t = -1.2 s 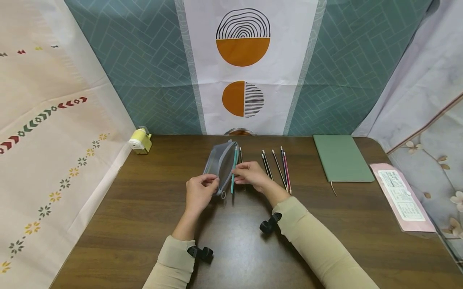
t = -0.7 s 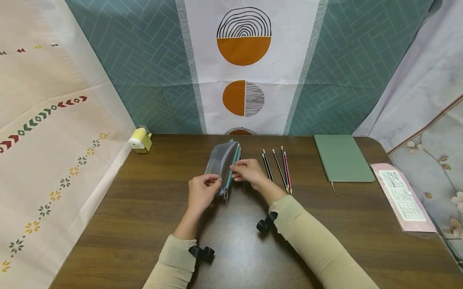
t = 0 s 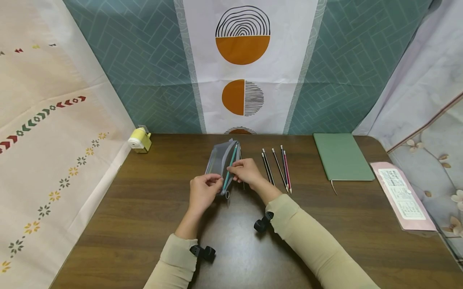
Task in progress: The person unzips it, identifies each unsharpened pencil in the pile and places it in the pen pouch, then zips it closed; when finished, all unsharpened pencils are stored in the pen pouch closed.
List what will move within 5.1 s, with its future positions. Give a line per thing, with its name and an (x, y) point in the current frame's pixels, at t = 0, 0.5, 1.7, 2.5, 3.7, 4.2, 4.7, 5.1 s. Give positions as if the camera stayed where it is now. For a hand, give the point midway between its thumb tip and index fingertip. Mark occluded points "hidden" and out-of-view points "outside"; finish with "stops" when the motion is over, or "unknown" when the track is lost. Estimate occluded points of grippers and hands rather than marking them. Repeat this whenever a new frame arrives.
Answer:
black unsharpened pencil: (242, 167) hidden (243, 166) (244, 165) (238, 169) (232, 169) (229, 166) hidden
right hand: (227, 168) (228, 166) (241, 166) (240, 164) (234, 165) (228, 165) stops

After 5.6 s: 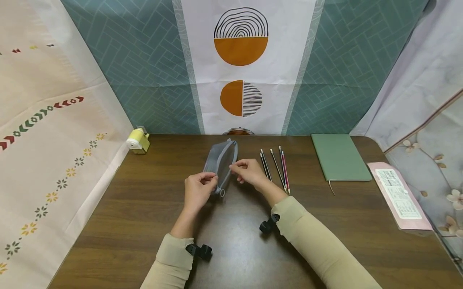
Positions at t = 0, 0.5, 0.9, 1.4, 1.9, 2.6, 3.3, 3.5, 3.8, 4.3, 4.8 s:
gray mesh zipper pen pouch: (220, 165) (221, 163) (221, 167) (221, 169) (223, 171) (223, 171) (221, 173) (221, 173) (220, 174) (222, 177) (225, 179)
left hand: (214, 177) (217, 176) (224, 183) (224, 193) (226, 196) (227, 196) (229, 194) (229, 194) (229, 195) (229, 200) (229, 204)
right hand: (228, 168) (223, 184) (228, 192) (228, 201) (232, 205) (234, 205) (233, 205) (233, 204) (232, 195) (241, 169) (251, 156)

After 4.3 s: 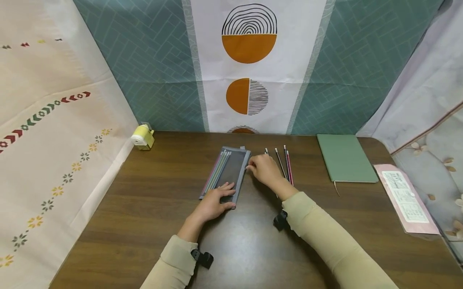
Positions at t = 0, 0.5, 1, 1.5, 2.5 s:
left hand: (233, 198) (233, 203) (214, 194) (196, 191) (195, 170)
right hand: (245, 167) (256, 155) (244, 158) (248, 167) (253, 178)

